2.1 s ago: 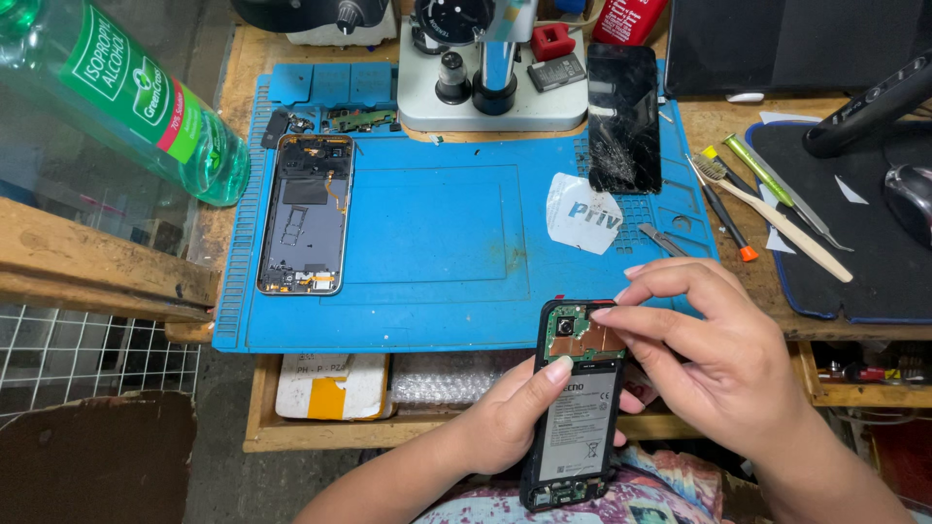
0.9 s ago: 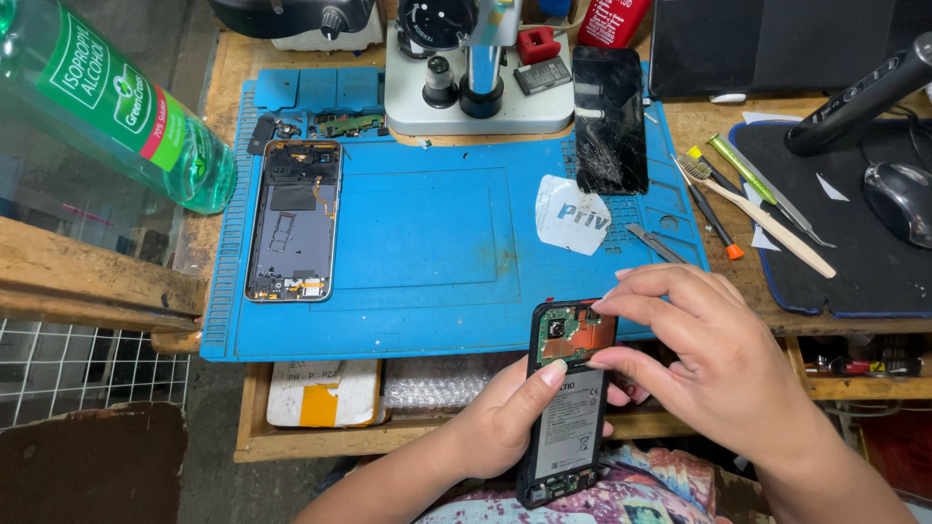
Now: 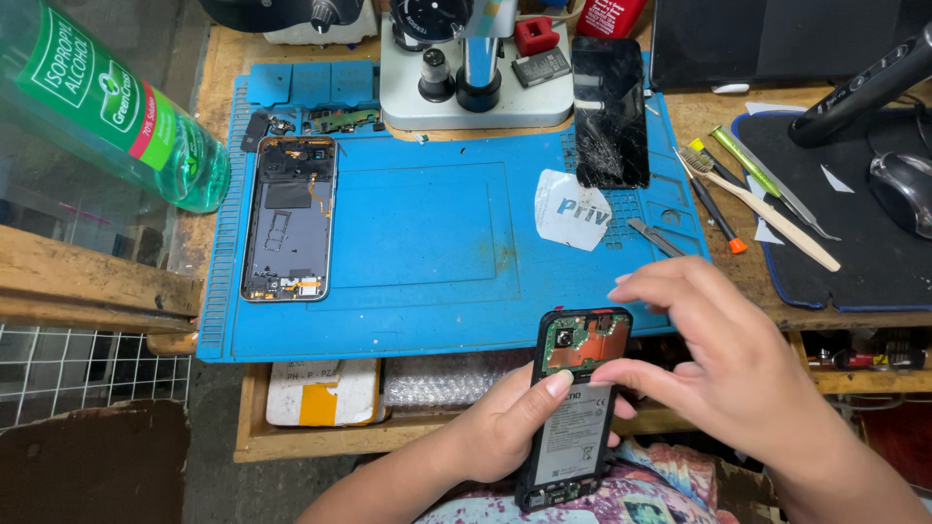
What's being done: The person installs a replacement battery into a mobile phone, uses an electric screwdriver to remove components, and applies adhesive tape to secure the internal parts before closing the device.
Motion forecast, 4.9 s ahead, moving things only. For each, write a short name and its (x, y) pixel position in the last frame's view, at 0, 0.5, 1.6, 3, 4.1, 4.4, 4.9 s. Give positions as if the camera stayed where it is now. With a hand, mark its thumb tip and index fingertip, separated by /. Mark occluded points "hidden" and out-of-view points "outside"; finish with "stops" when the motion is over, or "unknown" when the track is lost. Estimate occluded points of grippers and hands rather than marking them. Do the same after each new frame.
opened black Tecno phone with battery: (574, 410) (548, 406) (539, 413) stops
silver metal utility knife: (658, 240) (658, 240) (687, 258) (633, 321) (610, 322) (597, 316) (606, 314)
left hand: (559, 371)/(613, 369) (527, 349)/(594, 354) (520, 363)/(580, 375) (514, 366)/(574, 367) (512, 363)/(571, 358) (516, 364)/(572, 360) (523, 370)/(580, 368)
right hand: (600, 379)/(620, 297) (815, 203)/(830, 204) (690, 265)/(680, 244) (603, 330)/(602, 309) (565, 335)/(544, 309) (561, 332)/(545, 311) (572, 330)/(552, 310)

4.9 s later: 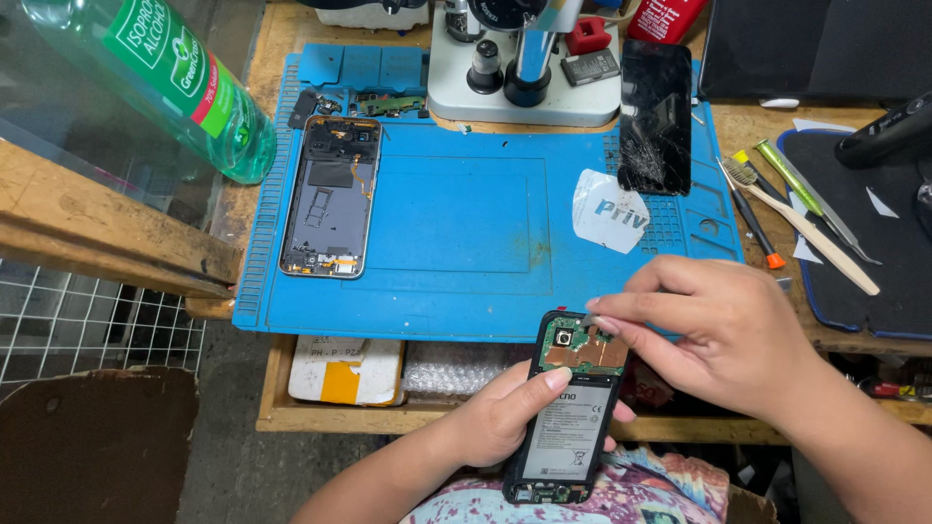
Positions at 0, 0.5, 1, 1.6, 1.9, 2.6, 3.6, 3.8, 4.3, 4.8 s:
opened black Tecno phone with battery: (566, 409) (567, 409) (566, 404) (566, 391) (562, 386) (562, 383) (560, 383) (559, 385) (560, 388) (572, 403)
silver metal utility knife: (669, 314) (679, 313) (666, 306) (634, 329) (621, 342) (610, 347) (641, 339) (627, 328) (691, 341) (688, 319)
left hand: (560, 366)/(613, 370) (559, 364)/(611, 363) (562, 366)/(614, 368) (555, 361)/(599, 339) (551, 363)/(587, 329) (522, 352)/(588, 350) (509, 339)/(596, 341) (496, 326)/(603, 343) (492, 329)/(606, 345) (532, 351)/(618, 363)
right hand: (617, 330)/(599, 308) (623, 330)/(606, 304) (630, 346)/(595, 307) (601, 356)/(573, 310) (581, 360)/(564, 322) (580, 364)/(555, 323) (602, 354)/(584, 318) (636, 342)/(627, 310) (653, 352)/(636, 319) (690, 322)/(693, 295)

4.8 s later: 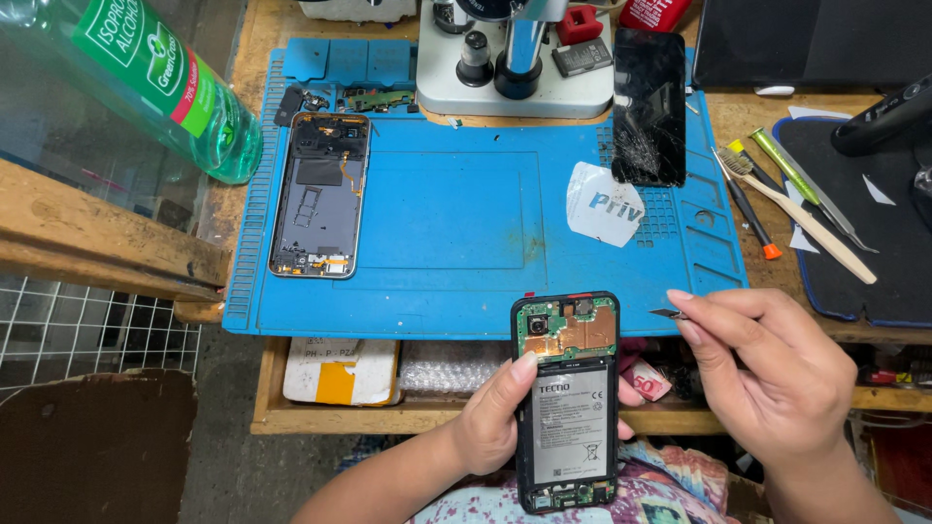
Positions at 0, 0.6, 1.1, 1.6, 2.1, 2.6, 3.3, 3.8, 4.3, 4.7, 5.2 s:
silver metal utility knife: (681, 316) (720, 334) (709, 330) (695, 343) (644, 312) (631, 313) (630, 318) (634, 331) (635, 332) (637, 340) (693, 361)
left hand: (525, 351)/(612, 361) (536, 368)/(612, 361) (542, 375)/(610, 351) (540, 375)/(612, 356) (545, 376)/(613, 357) (547, 382)/(611, 352) (546, 384)/(610, 351) (552, 389)/(618, 339) (549, 388)/(620, 371) (561, 404)/(619, 391) (571, 427)/(617, 403)
right hand: (683, 318)/(686, 291) (665, 325)/(666, 300) (648, 328)/(645, 296) (643, 331)/(635, 300) (653, 322)/(656, 291) (637, 323)/(644, 295) (632, 333)/(633, 302) (639, 339)/(633, 317) (638, 340)/(631, 318) (641, 351)/(634, 325) (647, 371)/(648, 324)

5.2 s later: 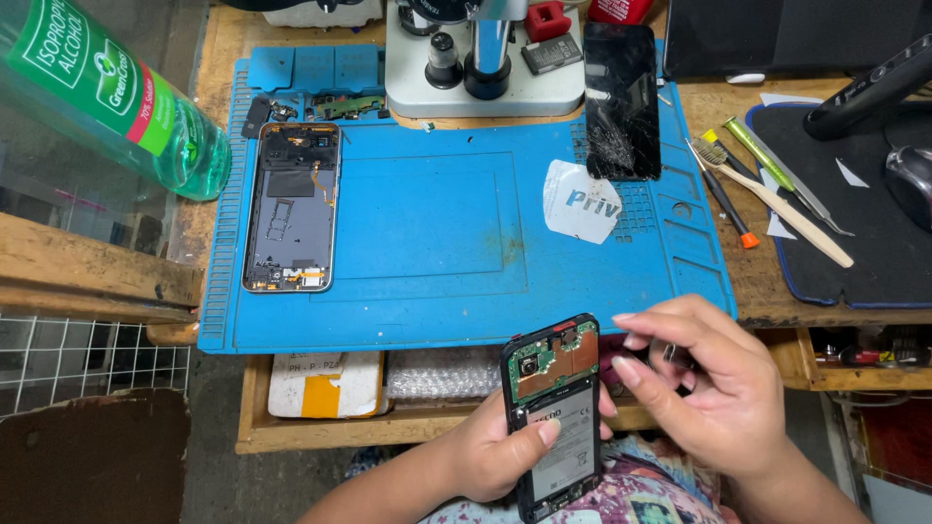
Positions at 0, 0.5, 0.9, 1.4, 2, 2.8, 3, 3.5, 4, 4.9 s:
silver metal utility knife: (670, 352) (653, 362) (621, 320) (603, 326) (619, 335) (644, 349) (639, 328) (629, 344) (635, 356) (647, 336)
left hand: (552, 426)/(598, 398) (553, 421)/(587, 380) (549, 415)/(588, 368) (555, 420)/(590, 360) (558, 424)/(599, 375) (554, 420)/(601, 363) (554, 416)/(601, 374) (553, 404)/(602, 369) (555, 408)/(602, 371) (538, 385)/(604, 367)
right hand: (625, 365)/(623, 317) (600, 378)/(595, 324) (633, 334)/(624, 294) (618, 338)/(613, 306) (612, 348)/(607, 316) (601, 375)/(609, 319) (602, 376)/(611, 289) (590, 355)/(593, 313) (611, 348)/(604, 320) (581, 363)/(607, 327)

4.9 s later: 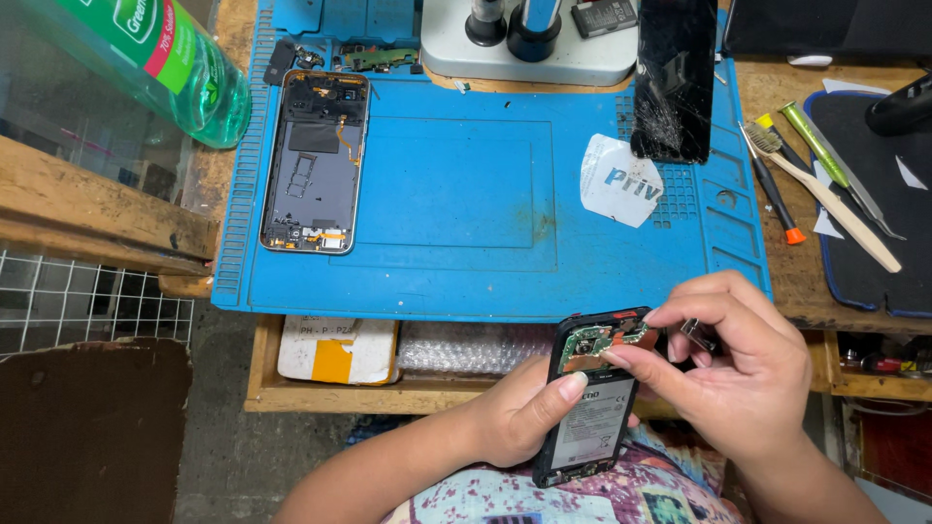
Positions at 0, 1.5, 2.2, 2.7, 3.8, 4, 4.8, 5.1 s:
silver metal utility knife: (696, 333) (699, 341) (658, 377) (633, 348) (608, 307) (598, 318) (607, 343) (711, 272)
left hand: (576, 375)/(641, 360) (572, 358)/(616, 341) (574, 362)/(614, 347) (527, 320)/(632, 341) (558, 347)/(634, 351) (559, 350)/(638, 363) (575, 363)/(643, 374) (566, 358)/(642, 352)
right hand: (618, 354)/(652, 320) (615, 361)/(651, 331) (621, 367)/(600, 329) (637, 349)/(592, 305) (587, 360)/(578, 326) (582, 367)/(586, 328) (601, 389)/(585, 349) (670, 333)/(638, 228)

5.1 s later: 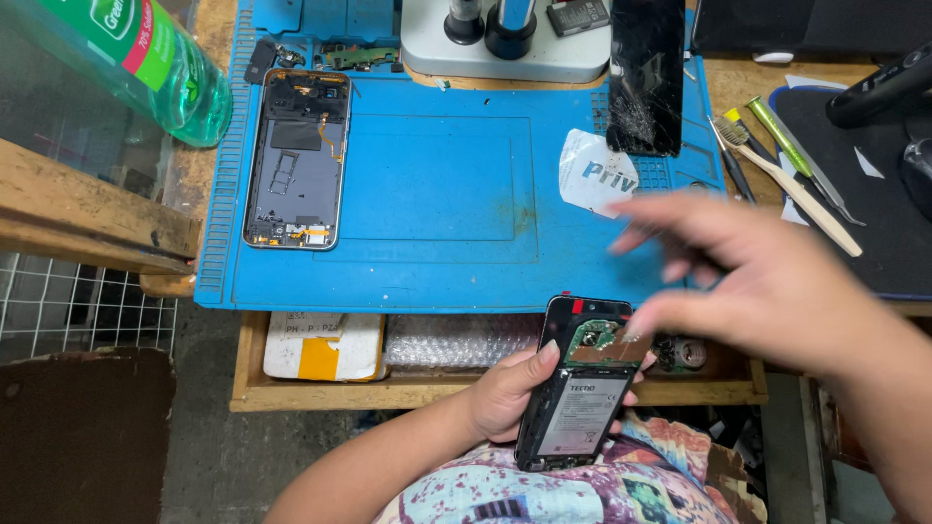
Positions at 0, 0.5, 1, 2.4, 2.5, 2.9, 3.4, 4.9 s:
opened black Tecno phone with battery: (578, 387) (571, 384) (568, 383) (571, 444) (575, 443) (576, 440) (573, 436) (565, 442)
silver metal utility knife: (684, 255) (752, 168) (796, 197) stops
left hand: (550, 344)/(624, 339) (530, 324)/(608, 331) (514, 315)/(605, 324) (504, 456)/(623, 379) (508, 454)/(623, 378) (513, 449)/(620, 370) (520, 439)/(615, 384) (515, 436)/(615, 359)
right hand: (647, 314)/(615, 214) (776, 191)/(762, 157) (623, 376)/(626, 268) (631, 358)/(593, 331) (628, 355)/(597, 338) (616, 364)/(593, 350) (572, 377)/(544, 345) (559, 417)/(533, 365)

